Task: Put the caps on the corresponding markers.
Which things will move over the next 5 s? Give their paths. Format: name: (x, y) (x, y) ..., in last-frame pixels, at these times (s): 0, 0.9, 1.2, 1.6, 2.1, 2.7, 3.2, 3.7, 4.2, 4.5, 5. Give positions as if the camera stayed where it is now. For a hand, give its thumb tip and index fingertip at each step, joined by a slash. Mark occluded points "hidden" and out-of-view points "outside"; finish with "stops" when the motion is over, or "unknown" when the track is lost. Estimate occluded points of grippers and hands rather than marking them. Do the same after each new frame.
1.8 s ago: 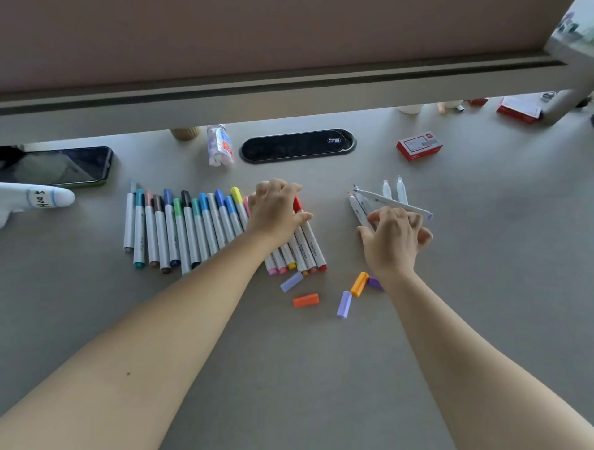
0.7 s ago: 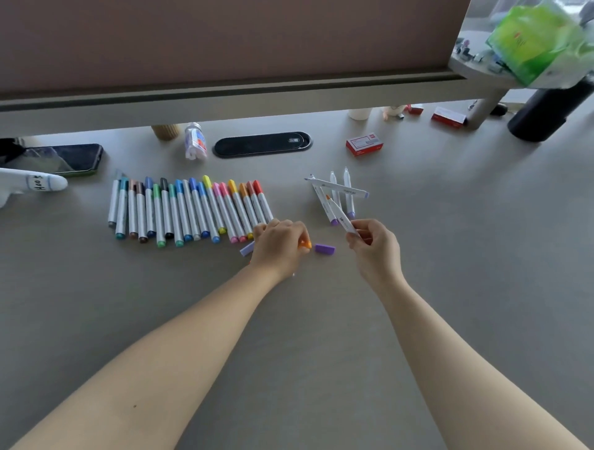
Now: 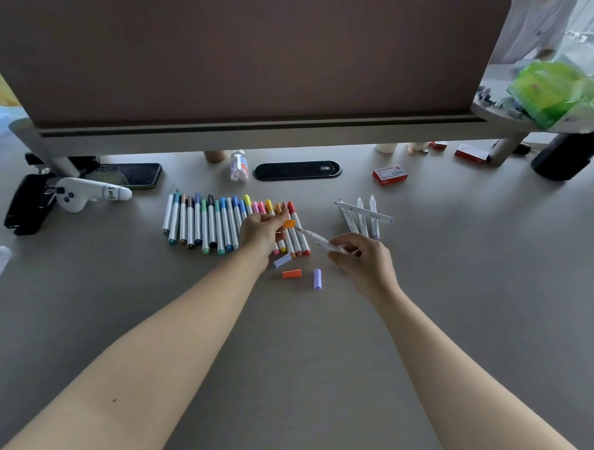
white marker with orange end: (323, 241) (314, 209) (315, 223) (313, 227) (308, 226) stops
orange marker cap: (289, 224) (301, 194) (308, 194) (312, 201) (302, 204) stops
white marker with periwinkle end: (365, 212) (365, 212) (365, 212) (362, 212) (339, 225) (340, 251) (324, 248) (317, 250) (314, 239) (321, 226) (326, 230)
periwinkle marker cap: (282, 261) (282, 261) (282, 261) (282, 261) (284, 262) (285, 263) (291, 246) (290, 246) (299, 229) (301, 208) (315, 203)
left hand: (285, 207)/(281, 217) (310, 199)/(302, 189) (314, 201)/(308, 188) (318, 209)/(310, 193) (299, 245)/(296, 235) (280, 260)/(276, 257) (288, 249)/(286, 243) (286, 247)/(288, 242) (294, 222)/(295, 214) (312, 208)/(306, 199) (325, 207)/(317, 195)
right hand: (331, 252)/(325, 244) (327, 219)/(320, 222) (360, 215)/(365, 201) (365, 214)/(365, 209) (338, 230)/(338, 229) (332, 254)/(344, 250) (334, 257)/(330, 251) (330, 256)/(324, 250) (319, 248)/(317, 243) (323, 234)/(321, 231) (343, 225)/(354, 213)

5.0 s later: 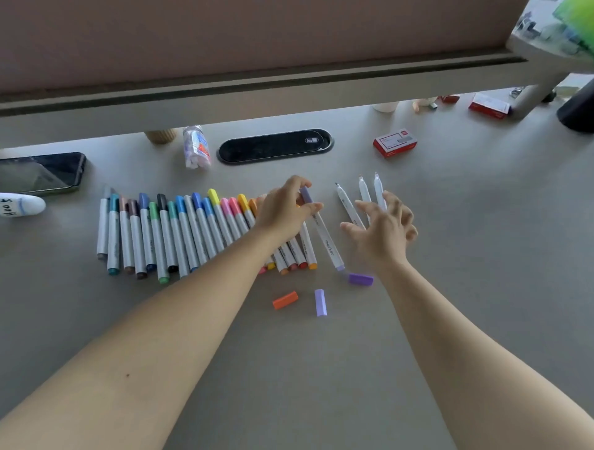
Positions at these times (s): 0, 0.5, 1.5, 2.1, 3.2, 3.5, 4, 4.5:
white marker with periwinkle end: (324, 232) (318, 243) stops
periwinkle marker cap: (305, 195) (301, 214) (295, 207) stops
white marker with dark purple end: (349, 206) (352, 207) (413, 274) (371, 266) (336, 223) (330, 221) (326, 232) (326, 232)
dark purple marker cap: (360, 279) (360, 279) (356, 281) (316, 251) (305, 191) (309, 182) (307, 197) (307, 197)
white marker with red-orange end: (365, 193) (365, 193) (365, 193) (365, 193) (365, 193) (365, 193) (347, 200) (327, 251)
left hand: (319, 199)/(307, 182) (312, 219)/(304, 201) (351, 274)/(344, 266) (308, 255)/(309, 247) (322, 190)/(305, 179) (323, 183)/(308, 169) (314, 198)/(304, 179) (299, 300)/(286, 277)
right hand: (344, 220)/(355, 200) (357, 218)/(355, 213) (402, 273)/(411, 272) (379, 264)/(360, 247) (347, 224)/(340, 218) (354, 208)/(378, 186) (354, 213)/(356, 213) (341, 265)/(327, 253)

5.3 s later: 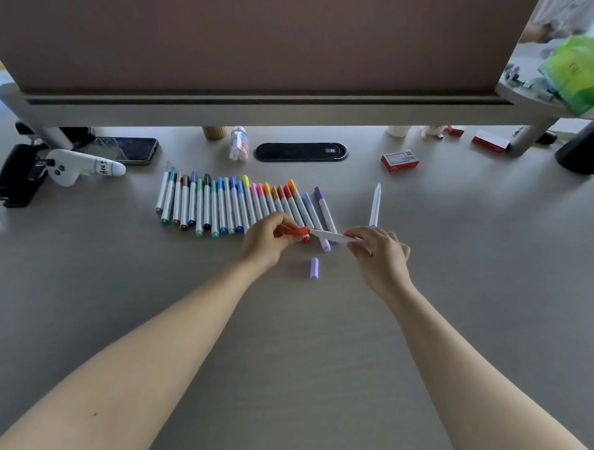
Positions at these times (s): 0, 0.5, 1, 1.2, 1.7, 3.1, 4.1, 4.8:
white marker with red-orange end: (336, 238) (350, 232) (343, 211) (340, 211) (336, 220) stops
red-orange marker cap: (299, 231) (322, 222) (326, 180) (333, 179) (327, 197) stops
white marker with lavender end: (375, 206) (375, 206) (375, 206) (375, 206) (364, 201) (350, 244) (346, 205) (336, 199)
lavender marker cap: (314, 269) (314, 269) (314, 269) (314, 269) (314, 269) (314, 224) (326, 188) (333, 194)
left hand: (303, 233)/(300, 230) (323, 221)/(324, 218) (328, 178)/(326, 176) (338, 176)/(333, 174) (330, 185)/(326, 180) (312, 212)/(305, 215) (332, 184)/(329, 186) (257, 218)/(249, 194)
right hand: (352, 239)/(341, 233) (362, 236)/(349, 226) (361, 204)/(358, 208) (374, 203)/(386, 199) (369, 208)/(368, 207) (357, 255)/(355, 250) (352, 217)/(348, 217) (328, 218)/(329, 201)

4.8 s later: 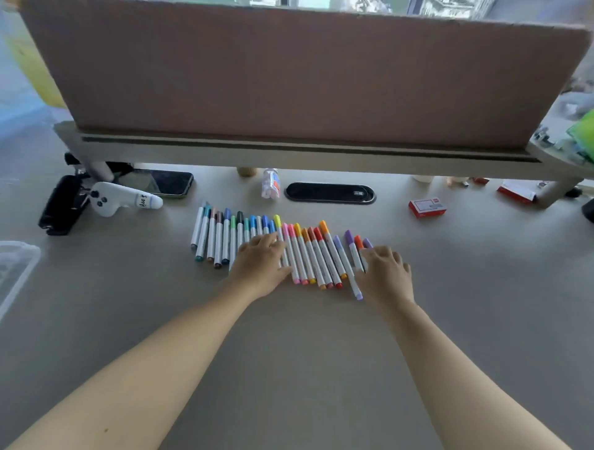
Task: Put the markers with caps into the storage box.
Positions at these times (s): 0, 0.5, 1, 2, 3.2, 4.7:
white marker with lavender end: (372, 250) (386, 260) stops
clear plastic storage box: (14, 274) (14, 274) (14, 274) outside (274, 331) (246, 299)
left hand: (292, 262)/(284, 237) (41, 363)/(13, 332) outside outside (234, 358)/(195, 355) (158, 320)/(184, 270)
right hand: (362, 267)/(362, 248) (157, 307)/(164, 289) outside outside/(38, 378) (282, 370)/(308, 375) (243, 239)/(251, 233)

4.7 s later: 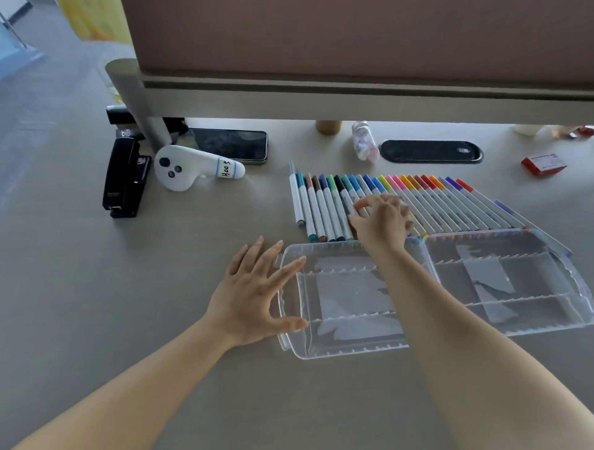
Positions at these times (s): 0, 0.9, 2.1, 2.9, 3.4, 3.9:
clear plastic storage box: (434, 289) (432, 304) (419, 301) (363, 296) (375, 301) (389, 313)
black-capped marker: (348, 202) (342, 234) (298, 302) (269, 307) stops
gray-capped marker: (296, 195) (296, 195) (296, 195) (288, 190) (288, 181) (299, 276)
left hand: (311, 319)/(306, 254) (310, 335)/(299, 242) (309, 325)/(298, 249) (260, 322)/(255, 244) (261, 330)/(260, 245) (272, 343)/(258, 252)
right hand: (353, 211)/(356, 203) (330, 248)/(331, 242) (326, 216)/(332, 202) (276, 200)/(297, 201) (296, 207)/(300, 213) (289, 293)/(292, 300)

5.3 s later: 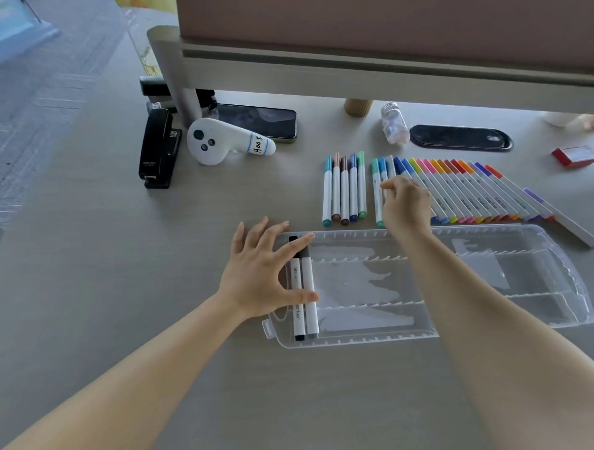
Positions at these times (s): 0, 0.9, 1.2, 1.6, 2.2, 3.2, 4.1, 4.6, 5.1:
clear plastic storage box: (431, 283) (434, 286) (432, 287) (436, 288) (428, 284) (431, 284) (432, 283) (413, 280) (416, 281)
pale gray-capped marker: (393, 176) (387, 187) (330, 270) (321, 287) (320, 287) (312, 288) stops
dark brown-capped marker: (344, 191) (344, 191) (344, 191) (344, 191) (344, 191) (353, 226) (331, 286) (316, 287) (316, 285)
light brown-capped marker: (336, 187) (336, 187) (336, 187) (336, 187) (336, 187) (336, 187) (336, 187) (321, 184) (342, 172)
left hand: (316, 294)/(311, 224) (316, 296)/(311, 228) (307, 291)/(290, 217) (309, 298)/(279, 222) (327, 296)/(322, 228) (318, 292)/(310, 219) (340, 299)/(331, 232) (322, 302)/(313, 232) (322, 299)/(315, 229)
right hand: (391, 185)/(385, 181) (371, 192)/(375, 182) (320, 267)/(323, 266) (309, 274)/(324, 283) (343, 193)/(350, 176) (345, 238)/(349, 243) (354, 202)/(361, 186) (323, 186)/(333, 189) (349, 179)/(348, 184)

